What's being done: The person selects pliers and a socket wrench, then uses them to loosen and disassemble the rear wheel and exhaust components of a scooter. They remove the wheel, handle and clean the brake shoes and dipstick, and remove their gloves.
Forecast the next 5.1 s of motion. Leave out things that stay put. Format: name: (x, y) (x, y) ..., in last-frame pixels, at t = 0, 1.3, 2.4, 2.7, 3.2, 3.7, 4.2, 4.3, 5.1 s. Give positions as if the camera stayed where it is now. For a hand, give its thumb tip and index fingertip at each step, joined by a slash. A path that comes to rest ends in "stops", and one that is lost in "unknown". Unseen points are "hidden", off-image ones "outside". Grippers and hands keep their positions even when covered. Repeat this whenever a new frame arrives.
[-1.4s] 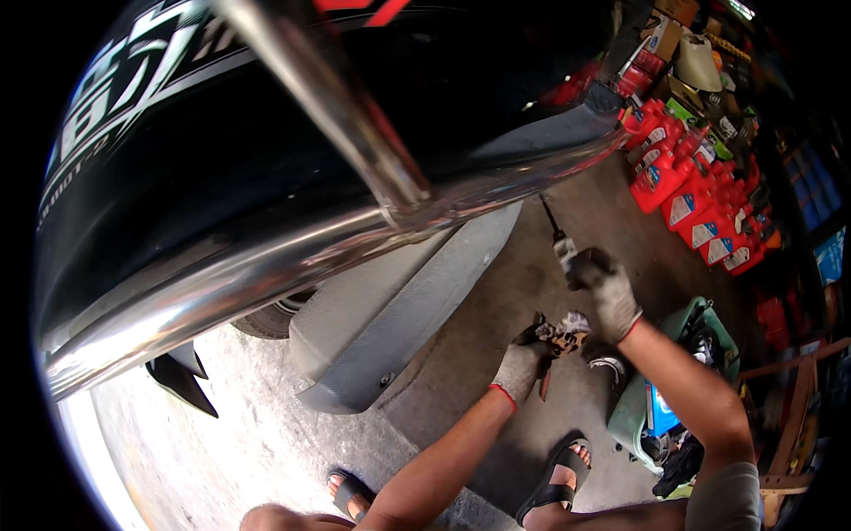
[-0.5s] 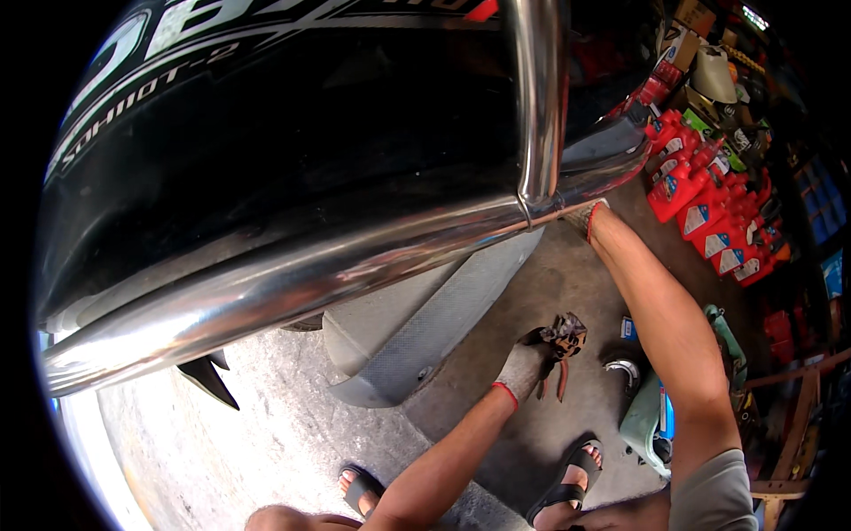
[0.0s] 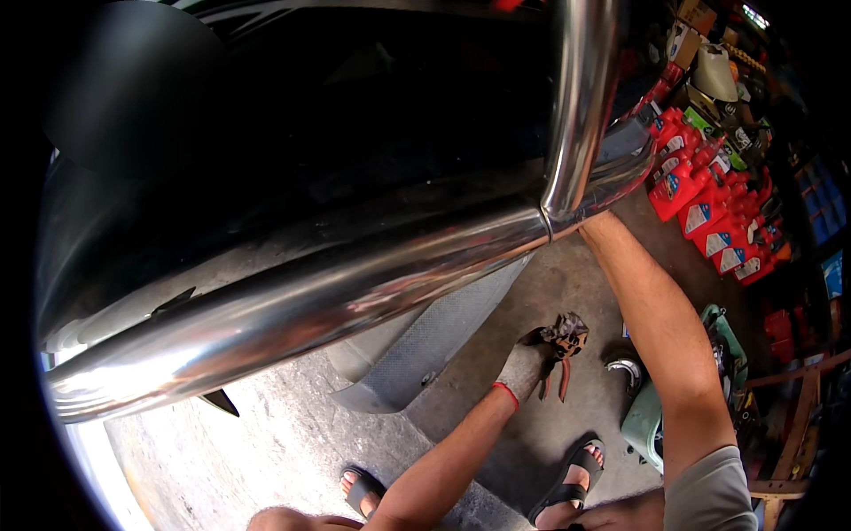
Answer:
oil dipstick: hidden (634, 254) (634, 287) (634, 287) (635, 290) (628, 297) (614, 306) (609, 310) (650, 212)
patterned dirty rag: (565, 335) (559, 317) (562, 301) (564, 300) (567, 300) (567, 297) (576, 294) (576, 296) (550, 317)
left hand: (554, 346)/(560, 340) (550, 329)/(554, 316) (556, 319)/(559, 300) (558, 318)/(562, 300) (560, 317)/(564, 298) (559, 315)/(564, 297) (569, 294)/(574, 289) (571, 296)/(572, 291) (549, 306)/(550, 306)
right hand: (525, 171)/(526, 167) (657, 265)/(656, 270) (659, 293)/(658, 289) (659, 293)/(657, 288) (658, 294)/(657, 292) (653, 300)/(651, 296) (638, 308)/(637, 303) (634, 312)/(633, 308) (670, 236)/(665, 236)

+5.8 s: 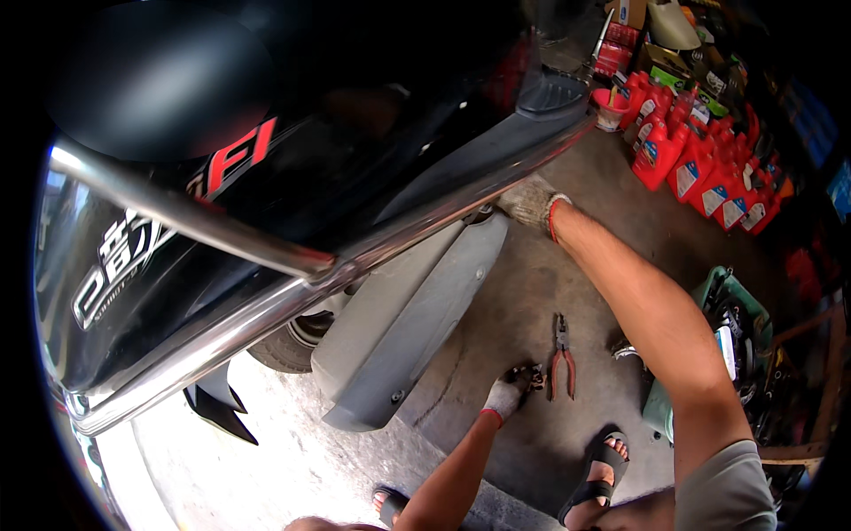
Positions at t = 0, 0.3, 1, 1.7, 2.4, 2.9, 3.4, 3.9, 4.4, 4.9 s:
patterned dirty rag: (531, 378) (519, 387) (509, 392) (507, 393) (503, 394) (504, 395) (501, 394) (509, 390) stops
left hand: (530, 370)/(530, 366) (518, 381)/(519, 375) (512, 383)/(514, 380) (511, 385)/(513, 380) (508, 388)/(510, 382) (507, 388)/(508, 384) (506, 388)/(505, 383) (510, 383)/(512, 382) stops
right hand: (487, 201)/(488, 192) (464, 191)/(463, 176) (468, 214)/(461, 200) (465, 214)/(463, 201) (465, 209)/(461, 190) (465, 216)/(458, 196) (460, 204)/(461, 181) (464, 200)/(467, 178) (478, 201)/(481, 180) (465, 201)/(469, 183)

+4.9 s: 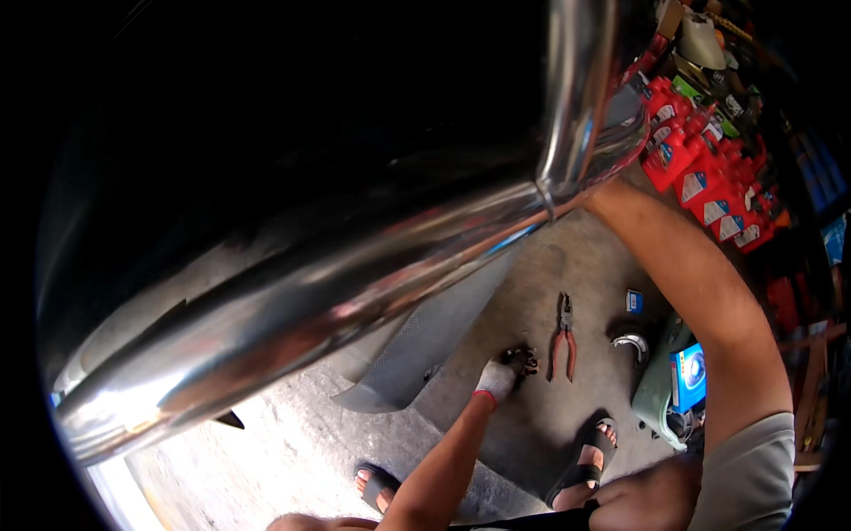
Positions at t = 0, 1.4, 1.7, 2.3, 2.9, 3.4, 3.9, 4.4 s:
patterned dirty rag: (521, 360) (619, 328) stops
left hand: (524, 354)/(527, 350) (592, 332)/(586, 312) (581, 279)/(581, 272) (450, 358)/(462, 348) (602, 409)/(581, 415) (709, 468)/(699, 442) unknown
right hand: (519, 149)/(520, 132) (606, 254)/(601, 256) (588, 273)/(584, 273) (517, 397)/(505, 388) (711, 421)/(704, 403) (639, 434)/(607, 455) (623, 423)/(604, 432) (636, 504)/(617, 508)

